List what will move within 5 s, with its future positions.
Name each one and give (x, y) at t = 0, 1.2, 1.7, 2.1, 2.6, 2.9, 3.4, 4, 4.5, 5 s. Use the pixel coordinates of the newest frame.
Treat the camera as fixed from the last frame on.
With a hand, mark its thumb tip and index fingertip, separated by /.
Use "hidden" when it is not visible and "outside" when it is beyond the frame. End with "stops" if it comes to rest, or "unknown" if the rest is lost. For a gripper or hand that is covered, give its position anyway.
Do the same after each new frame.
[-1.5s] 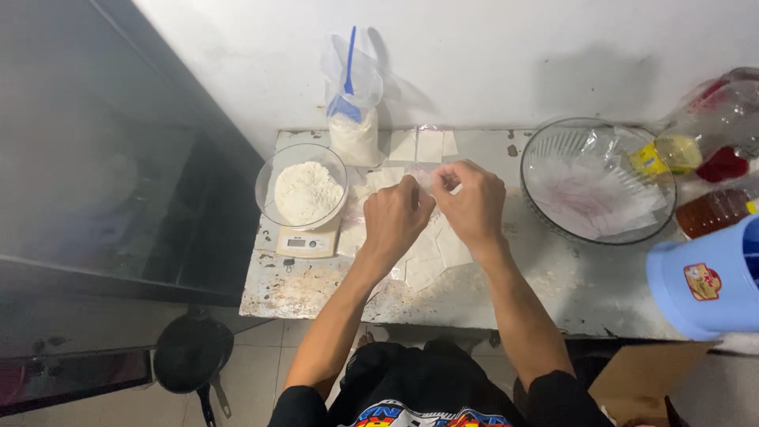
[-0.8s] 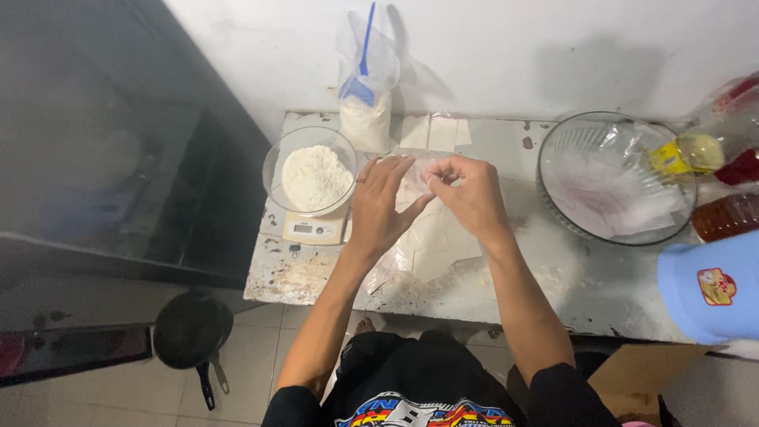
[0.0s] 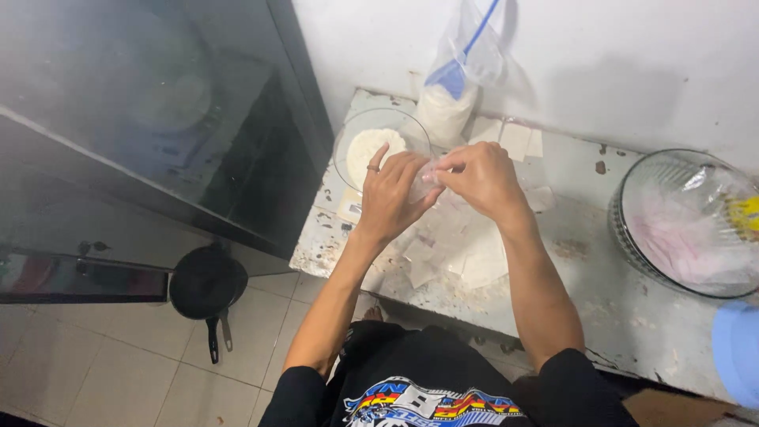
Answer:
small clear zip bag: (426, 178) (363, 133) (378, 140) (383, 132) (386, 138) (386, 136) (382, 142) (407, 141) (418, 153) (425, 158)
left hand: (435, 188)/(428, 160) (300, 100)/(360, 108) (322, 101)/(379, 97) (332, 139)/(336, 111) (367, 152)/(371, 126) (358, 154)/(348, 122) (366, 153)/(370, 138) (392, 153)/(393, 150) (407, 158)/(407, 158) (420, 168)/(420, 168)
right hand: (435, 174)/(433, 170) (387, 152)/(381, 137) (393, 151)/(388, 147) (399, 144)/(395, 139) (397, 150)/(393, 144) (399, 147)/(397, 142) (397, 152)/(393, 146) (427, 153)/(423, 146) (428, 159)/(422, 152) (435, 169)/(434, 162)

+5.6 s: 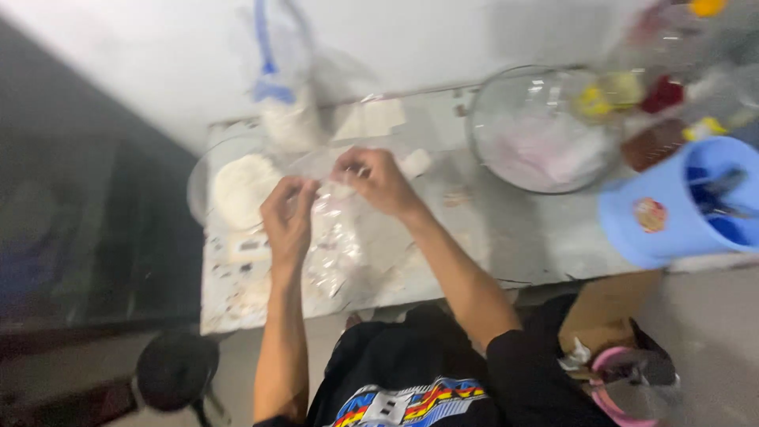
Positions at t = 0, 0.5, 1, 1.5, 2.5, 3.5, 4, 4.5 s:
small clear zip bag: (318, 168) (504, 135) (538, 129) hidden hidden hidden hidden hidden
small clear zip bag: hidden hidden hidden hidden (370, 197) (335, 213) (339, 212) (326, 215)
left hand: (317, 181)/(316, 185) (393, 184)/(389, 177) (371, 188)/(366, 179) (369, 227)/(359, 208) (357, 221)/(342, 201) (331, 210)/(328, 206) (336, 201)/(334, 200) (317, 208)/(320, 207)
right hand: (337, 174)/(333, 172) (524, 138)/(520, 138) (551, 124)/(551, 118) (385, 190)/(387, 175) (379, 196)/(381, 191) (352, 215)/(344, 210) (346, 214)/(341, 208) (331, 206)/(329, 201)

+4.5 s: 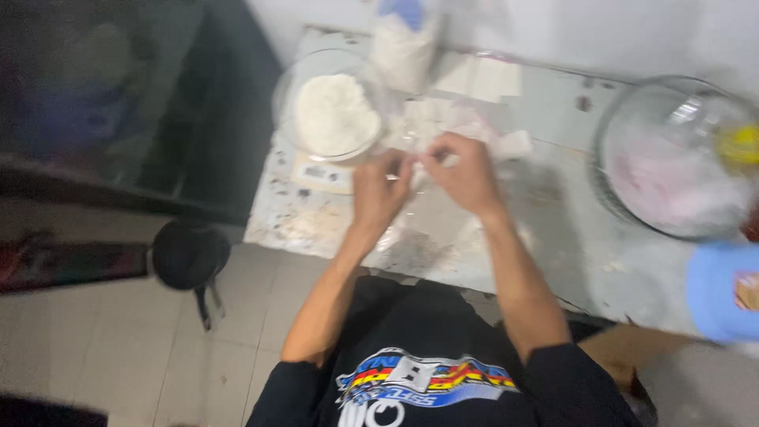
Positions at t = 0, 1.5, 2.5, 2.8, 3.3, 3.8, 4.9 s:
small clear zip bag: (416, 168) (338, 123) (275, 81) (293, 85) (307, 76) (311, 71) (316, 82)
left hand: (411, 158)/(412, 158) (347, 139)/(337, 102) (192, 60)/(248, 50) (206, 45)/(288, 47) (195, 64)/(212, 9) (226, 106)/(203, 69) (294, 98)/(301, 98)
right hand: (424, 161)/(425, 154) (346, 123)/(338, 115) (312, 99)/(303, 86) (326, 87)/(320, 76) (326, 85)/(323, 90) (332, 88)/(329, 83) (344, 97)/(339, 91)

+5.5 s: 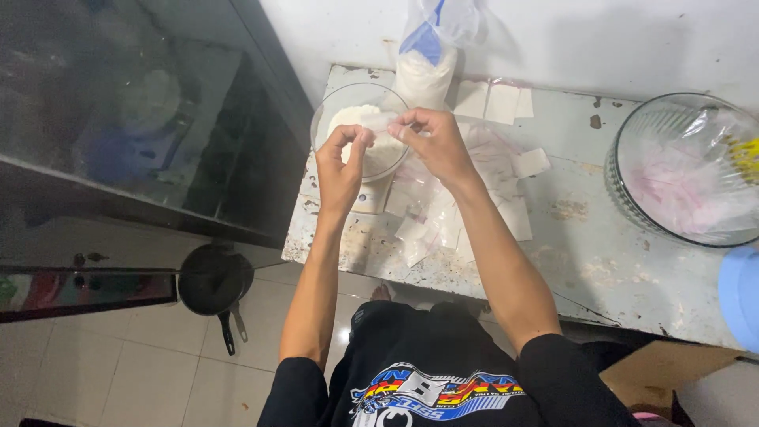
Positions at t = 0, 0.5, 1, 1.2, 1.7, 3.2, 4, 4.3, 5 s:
small clear zip bag: (378, 123) (471, 130) (692, 154) (700, 167) hidden hidden hidden hidden hidden
small clear zip bag: hidden hidden hidden hidden hidden (452, 162) (395, 138) (390, 146) (396, 151)
left hand: (367, 131)/(371, 135) (461, 140)/(459, 148) (518, 196)/(510, 184) (524, 201)/(514, 189) (470, 210)/(470, 197) (454, 169)/(451, 165) (394, 136)/(374, 129) (385, 139)/(381, 136) (390, 145)/(389, 135)
right hand: (391, 128)/(390, 122) (480, 146)/(479, 145) (708, 180)/(699, 167) (716, 186)/(718, 174) (531, 183)/(528, 173) (469, 159)/(461, 156) (414, 145)/(416, 140) (398, 147)/(397, 143) (404, 150)/(402, 147)

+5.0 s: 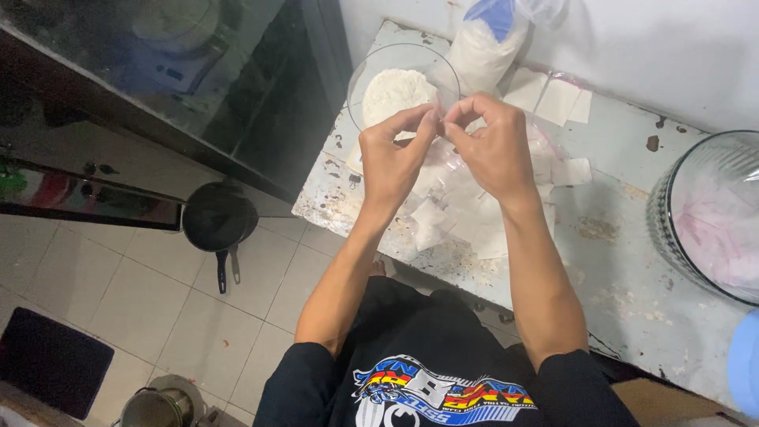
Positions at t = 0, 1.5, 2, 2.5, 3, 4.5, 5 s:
small clear zip bag: (440, 123) (419, 112) (415, 103) (403, 89) (403, 86) (381, 71) (399, 67)
left hand: (436, 115)/(437, 104) (412, 104)/(414, 101) (412, 112)/(404, 120) (419, 109)/(403, 60) (418, 103)/(407, 66) (331, 24)/(391, 47) (309, 59)/(317, 20)
right hand: (448, 125)/(447, 121) (428, 108)/(428, 107) (430, 93)/(436, 94) (417, 96)/(420, 90) (414, 87)/(407, 80) (405, 89)/(399, 79) (419, 83)/(416, 84)

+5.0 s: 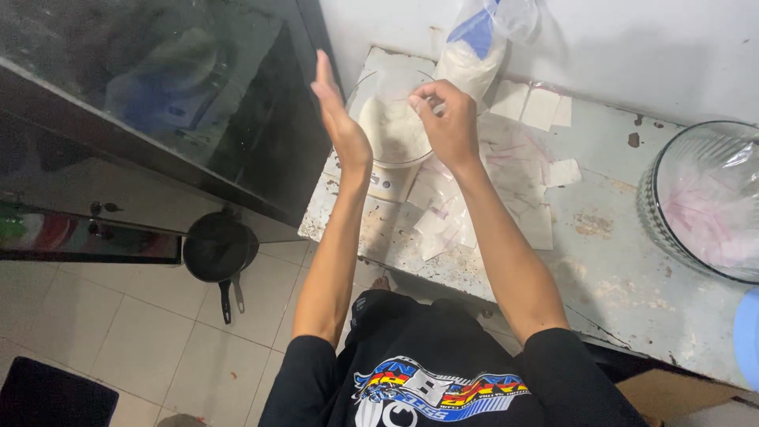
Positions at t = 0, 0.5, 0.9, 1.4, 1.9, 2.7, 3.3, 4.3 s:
small clear zip bag: (395, 88) (390, 95) (403, 101) (414, 106) (403, 103) (413, 89) (449, 111) outside
left hand: (315, 87)/(318, 52) (369, 115)/(378, 84) (388, 116)/(383, 87) (403, 121)/(411, 103) (389, 110)/(331, 67) (411, 116)/(383, 71) (437, 112)/(437, 110) (752, 214)/(744, 209)
right hand: (414, 101)/(412, 102) (406, 104)/(404, 102) (421, 109)/(419, 107) (429, 107)/(424, 106) (420, 108)/(419, 107) (430, 101)/(428, 102) (465, 119)/(463, 119) outside/(753, 207)

